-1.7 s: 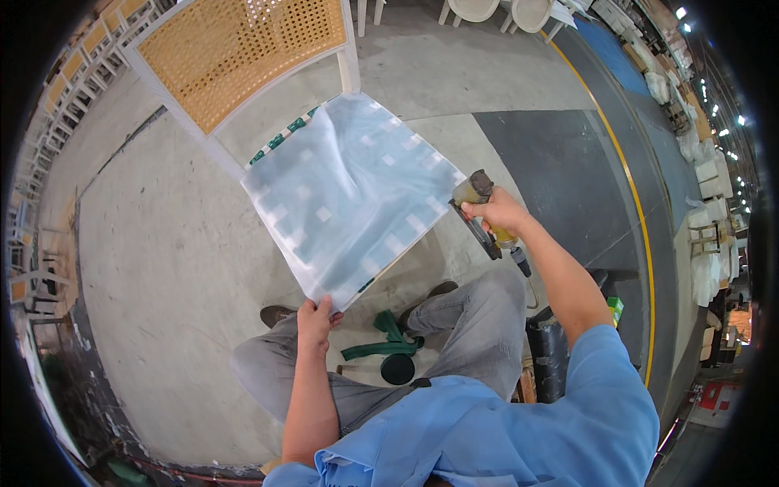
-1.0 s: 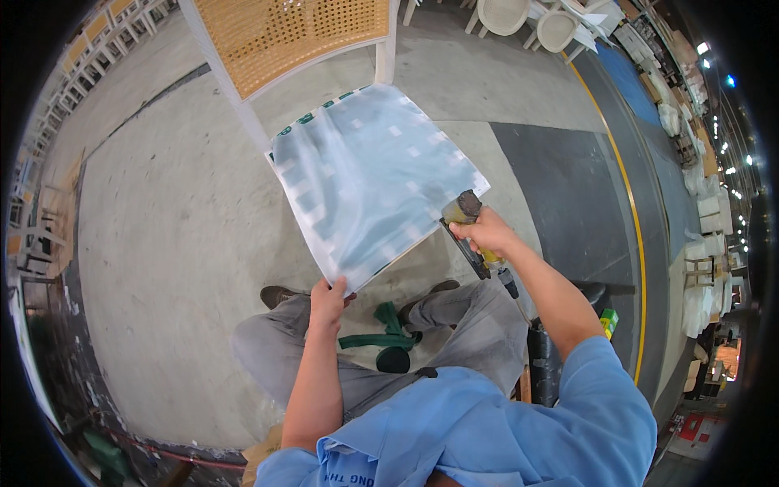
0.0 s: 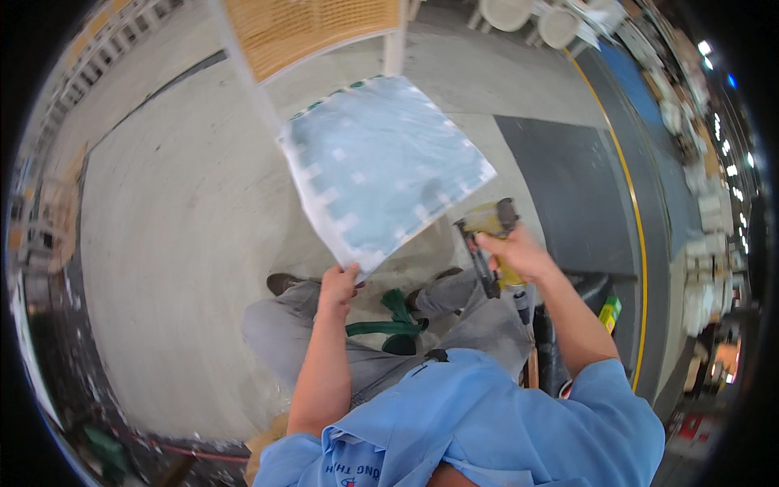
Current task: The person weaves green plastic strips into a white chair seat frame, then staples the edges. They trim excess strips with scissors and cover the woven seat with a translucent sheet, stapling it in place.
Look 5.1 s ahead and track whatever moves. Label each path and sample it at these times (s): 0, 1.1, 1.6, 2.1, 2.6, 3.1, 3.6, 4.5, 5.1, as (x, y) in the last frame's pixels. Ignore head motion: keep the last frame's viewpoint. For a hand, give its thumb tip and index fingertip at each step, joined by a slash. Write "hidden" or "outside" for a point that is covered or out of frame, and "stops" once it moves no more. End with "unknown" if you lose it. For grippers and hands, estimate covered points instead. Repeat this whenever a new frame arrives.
white chair with cane back: (331, 97) (299, 124) (294, 165) stops
translucent white sheet: (381, 170) (365, 187) (374, 186) (369, 181) (374, 185) (372, 183) (385, 170) (377, 171) (378, 175)
yellow pneumatic staple gun: (494, 245) (584, 328) stops
left hand: (357, 263)/(358, 265) (311, 233)/(320, 232) (384, 250)/(397, 252) (293, 226)/(278, 220) (291, 236)/(292, 239) (280, 232)/(279, 236) (282, 196)/(278, 205) (284, 217)/(262, 208) (447, 239)/(451, 227)
right hand: (476, 238)/(477, 232) (486, 268)/(485, 257) (446, 188)/(439, 203) (453, 221)/(453, 222) (455, 228)/(458, 215) (452, 230)/(456, 213) (465, 216)/(464, 201) (449, 229)/(465, 214) (452, 231)/(475, 206)

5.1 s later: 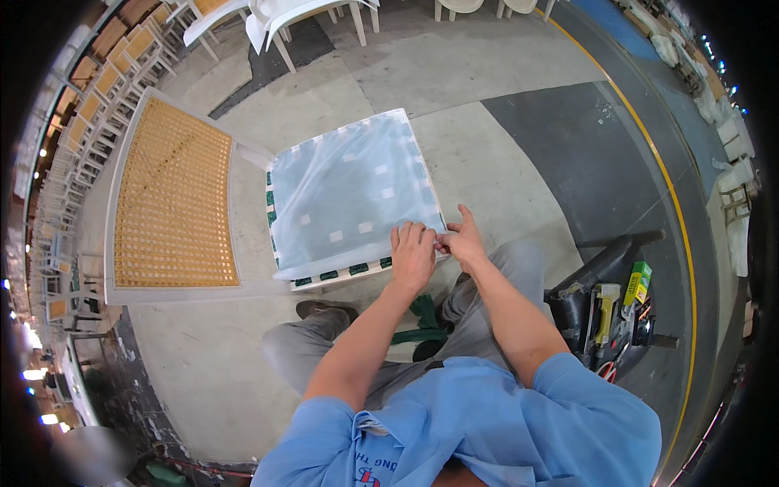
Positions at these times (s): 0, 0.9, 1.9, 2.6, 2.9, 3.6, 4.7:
left hand: (432, 245)/(432, 233) (436, 247)/(435, 242) (416, 257)/(415, 251) (441, 250)/(442, 245) (440, 249)/(441, 246) (438, 252)/(439, 247) (446, 269)/(449, 249)
right hand: (438, 236)/(461, 205) (449, 244)/(447, 238) (449, 247)/(448, 244) (453, 249)/(450, 244) (452, 249)/(448, 239) (450, 251)/(449, 245) (610, 321)/(619, 320)

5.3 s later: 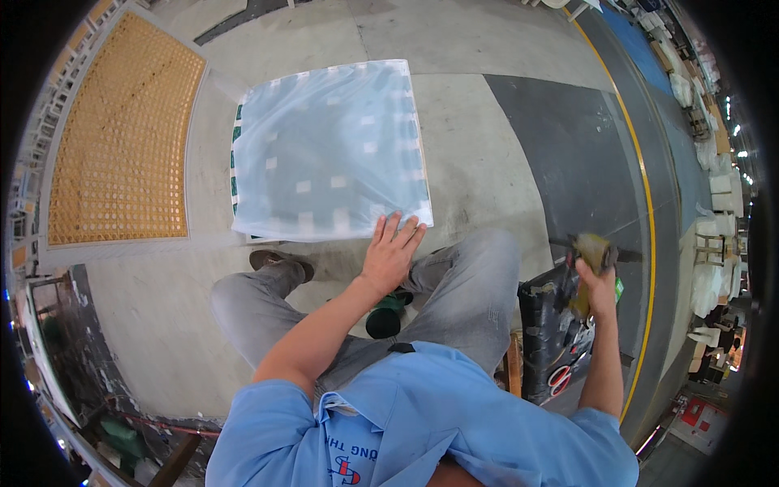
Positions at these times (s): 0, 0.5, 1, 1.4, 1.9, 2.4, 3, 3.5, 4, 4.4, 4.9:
white chair with cane back: (234, 164) (234, 164) (234, 164) (234, 164) (238, 158) (235, 159) (230, 146) stops
translucent white sheet: (331, 152) (330, 155) (327, 155) (328, 154) (334, 153) (328, 163) (317, 170) (319, 169) (307, 163) (315, 162) (318, 161)
yellow pneumatic staple gun: (584, 273) (443, 212) (437, 216) (434, 189) (583, 250) (574, 321) (568, 326) stops
left hand: (408, 249)/(423, 226) (412, 251)/(430, 225) (413, 250)/(429, 225) (413, 249)/(428, 224) (347, 219)/(355, 227) (317, 214)/(326, 214) (246, 232)/(246, 249) (243, 207)/(241, 220) (234, 203)/(238, 198) (241, 199)/(243, 202) (287, 219)/(282, 232)
right hand: (576, 266)/(583, 249) (475, 227)/(441, 200) (466, 232)/(437, 206) (460, 208)/(438, 182) (597, 216)/(580, 219) (579, 295)/(572, 297) (580, 263)/(591, 253) (428, 261)/(431, 249) (337, 266)/(339, 260) stops

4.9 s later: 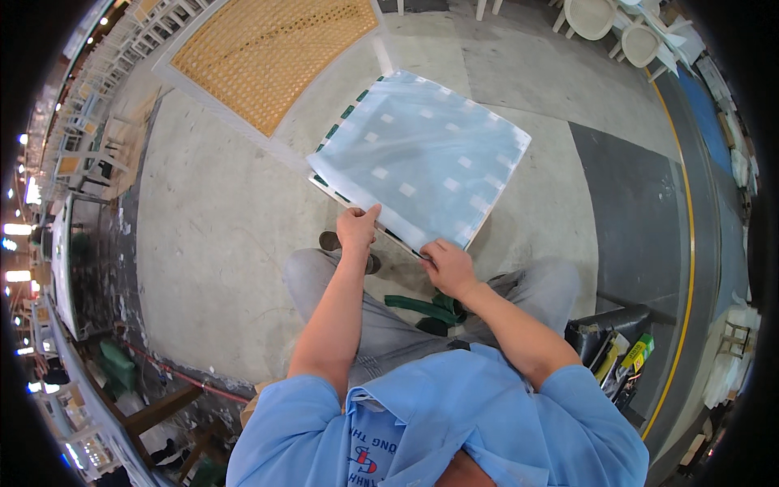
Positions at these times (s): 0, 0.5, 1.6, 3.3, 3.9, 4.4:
translucent white sheet: (422, 158) (418, 170) (411, 167) (408, 168) (403, 163) (399, 163)
yellow pneumatic staple gun: (610, 357) (604, 358) (434, 235) (354, 217) (343, 221) (310, 194)
left hand: (378, 204)/(368, 216) (373, 212)/(365, 219) (393, 227)/(386, 236) (367, 203)/(364, 216) (368, 199)/(366, 210) (340, 182)/(340, 194)
right hand: (424, 259)/(427, 252) (604, 362)/(606, 365) (499, 233)/(455, 208) (424, 220)/(384, 211) (410, 217)/(375, 215) (389, 193)/(351, 187)

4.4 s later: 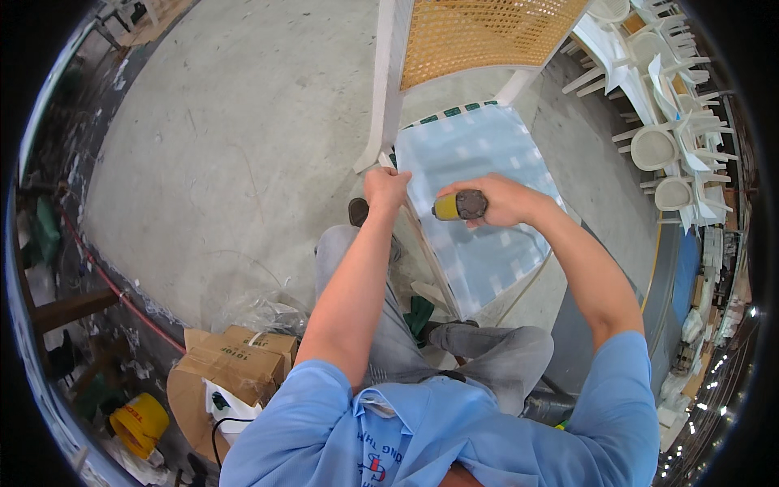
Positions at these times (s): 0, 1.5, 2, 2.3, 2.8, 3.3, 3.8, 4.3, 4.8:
yellow pneumatic staple gun: (461, 206) (423, 157) (500, 184) (502, 187) (485, 164) (485, 164) (485, 164) (498, 186) (454, 130)
left hand: (410, 173)/(401, 184) (407, 165)/(403, 172) (400, 159)/(399, 162) (398, 158)/(397, 162) (400, 159)/(402, 162) (395, 162)/(391, 165) (388, 164)/(375, 164) (391, 160)/(381, 164) (391, 159)/(376, 162)
right hand: (474, 227)/(442, 197) (444, 192)/(415, 167) (493, 184)/(490, 183) (511, 170)/(514, 160) (410, 158)/(397, 157) (405, 156)/(405, 153) (396, 150)/(398, 144) (505, 204)/(506, 192) (453, 169)/(455, 146)

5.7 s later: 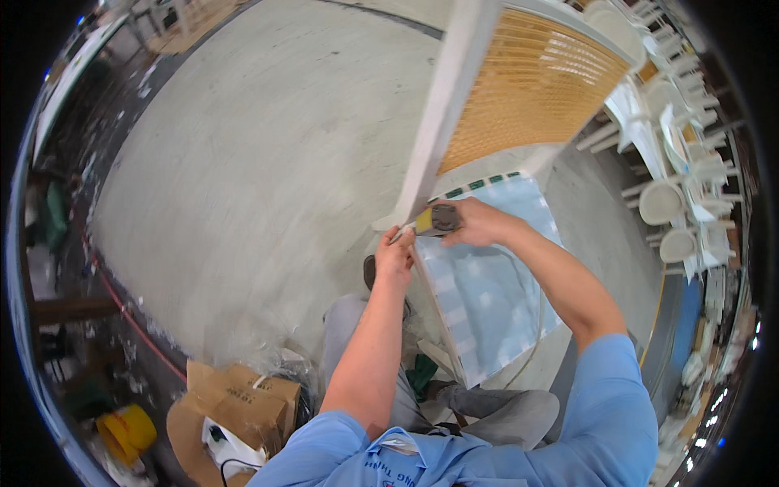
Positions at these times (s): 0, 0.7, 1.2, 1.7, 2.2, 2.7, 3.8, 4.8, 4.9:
white chair with cane back: (477, 184) (467, 194) (454, 206) stops
translucent white sheet: (491, 274) (488, 274) (494, 300) (483, 297) (478, 297) (484, 298) (476, 290) (494, 305) (494, 305)
yellow pneumatic staple gun: (438, 220) (606, 336) (617, 300) (562, 207) (545, 207) (522, 275) (600, 319) outside outside
left hand: (409, 227)/(396, 225) (434, 280)/(427, 274) (485, 254)/(472, 238) (486, 196)/(471, 196) (479, 190)/(467, 181) (437, 302)/(406, 269) (402, 282)/(377, 249) (423, 267)/(414, 220) (411, 257)/(393, 210)
right hand: (446, 245)/(428, 210) (551, 305)/(553, 294) (561, 269)/(557, 264) (504, 194)/(505, 198) (500, 192)/(503, 194) (479, 250)/(478, 245) (502, 263)/(514, 234) (542, 479)/(532, 473) (538, 484)/(532, 479)

